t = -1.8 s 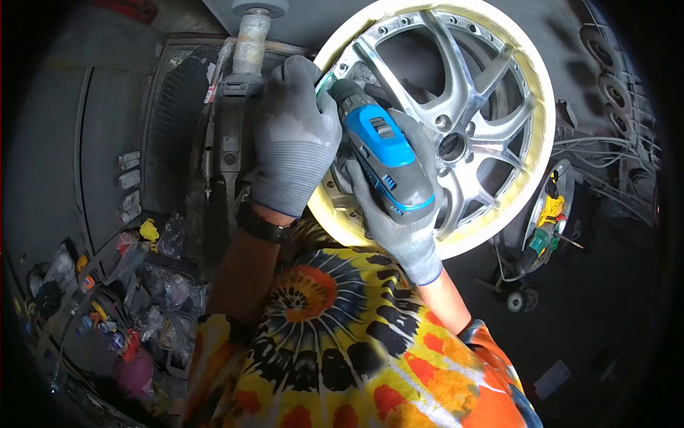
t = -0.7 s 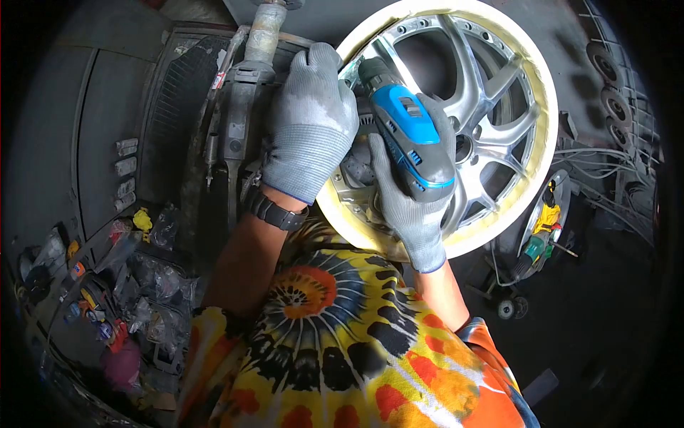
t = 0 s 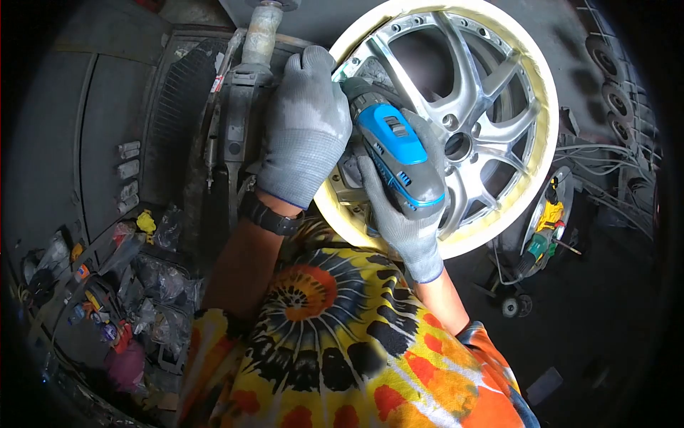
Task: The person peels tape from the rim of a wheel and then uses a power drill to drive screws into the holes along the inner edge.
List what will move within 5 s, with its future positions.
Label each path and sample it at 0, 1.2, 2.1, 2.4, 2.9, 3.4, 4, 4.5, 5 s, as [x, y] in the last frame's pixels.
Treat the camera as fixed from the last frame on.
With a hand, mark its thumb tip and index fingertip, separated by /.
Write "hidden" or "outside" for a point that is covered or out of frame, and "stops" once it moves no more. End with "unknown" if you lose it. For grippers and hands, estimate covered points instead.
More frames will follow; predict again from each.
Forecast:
blue and grey cordless drill: [392, 147] [397, 139] [382, 156] [396, 138] [385, 165] [391, 155] [382, 169] [378, 174] [384, 168]
thin green flexible strip: [351, 52] [342, 67] [344, 63] [342, 66] [343, 64] [343, 63] [337, 74] stops
left hand: [337, 77]/[331, 65] [325, 109]/[318, 97] [324, 110]/[317, 97] [325, 110]/[317, 98] [325, 111]/[317, 98] [327, 113]/[317, 96] [323, 130]/[310, 111] [324, 131]/[310, 110] [320, 128]/[310, 119]
right hand: [363, 159]/[402, 116] [359, 155]/[403, 111] [352, 171]/[395, 123] [359, 154]/[401, 108] [355, 184]/[391, 135] [359, 178]/[397, 129] [352, 189]/[392, 136] [352, 190]/[389, 140] [353, 187]/[394, 134]

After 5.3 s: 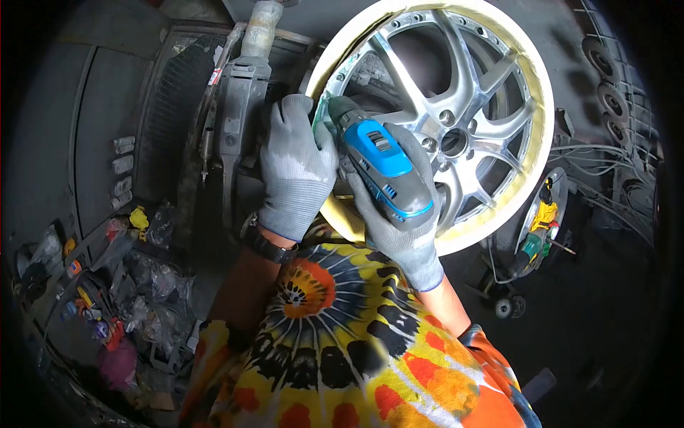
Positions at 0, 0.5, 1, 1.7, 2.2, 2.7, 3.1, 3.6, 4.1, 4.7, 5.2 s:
blue and grey cordless drill: [379, 157] [388, 139] [382, 160] [391, 151] [387, 155] [389, 147] [384, 156] [379, 163] [383, 157] [390, 152] [393, 153]
thin green flexible strip: [336, 66] [336, 66] [336, 65] [332, 71] [329, 78] [324, 83] stops
left hand: [322, 123]/[310, 103] [322, 124]/[309, 102] [319, 123]/[309, 102] [317, 130]/[305, 115] stops
right hand: [351, 178]/[393, 124] [352, 161]/[394, 113] [351, 183]/[390, 132] [365, 183]/[388, 132] [365, 183]/[381, 133] [365, 174]/[383, 126] [361, 185]/[377, 136] [359, 188]/[377, 136] [364, 193]/[374, 140] [372, 188]/[382, 137] [374, 186]/[384, 136]

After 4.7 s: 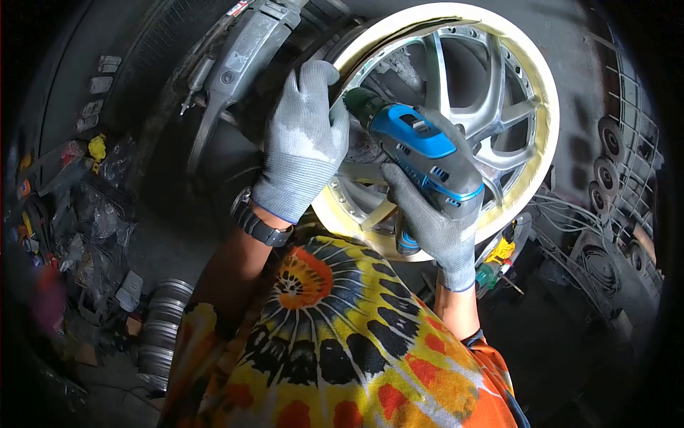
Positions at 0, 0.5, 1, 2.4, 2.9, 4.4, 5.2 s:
blue and grey cordless drill: [418, 142] [416, 144] [408, 151] [413, 144] [405, 154] [416, 144] [416, 146]
left hand: [337, 100]/[334, 73] [338, 92]/[333, 71] [338, 90]/[333, 73] [346, 91]/[333, 90] [346, 88]/[331, 93] [343, 93]/[331, 85] [346, 93]/[334, 87]

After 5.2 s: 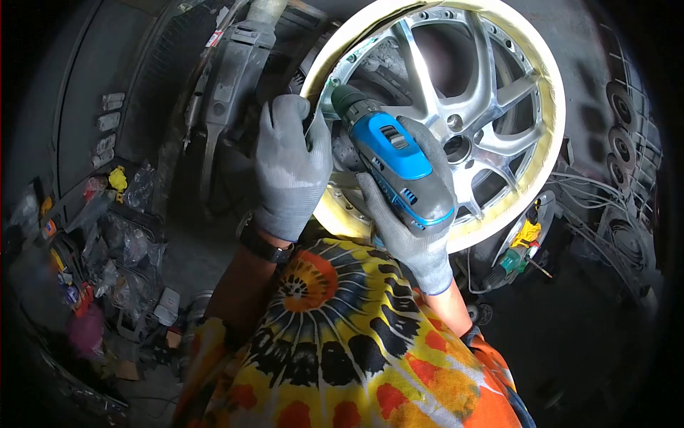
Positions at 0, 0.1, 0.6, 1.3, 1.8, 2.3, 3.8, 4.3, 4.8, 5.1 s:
blue and grey cordless drill: [394, 155] [396, 154] [397, 151] [418, 117] [424, 96] [432, 100] [434, 128] [433, 98] [395, 115] [385, 119]
right hand: [361, 180]/[397, 125] [362, 178]/[398, 124] [369, 176]/[397, 125] [395, 145]/[401, 107] [412, 118]/[413, 114] [421, 124]/[419, 113] [399, 142]/[419, 108] [396, 112]/[458, 68] [375, 137]/[420, 75] [380, 137]/[408, 74]

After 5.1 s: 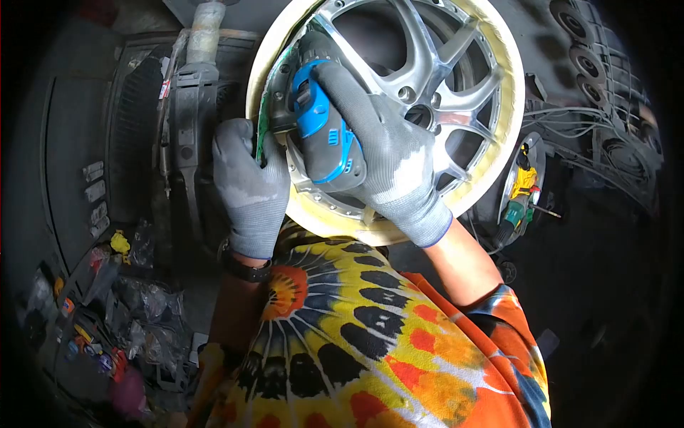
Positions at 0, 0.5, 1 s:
right hand: [326, 134]/[326, 67] [339, 123]/[309, 88] [337, 124]/[309, 85]

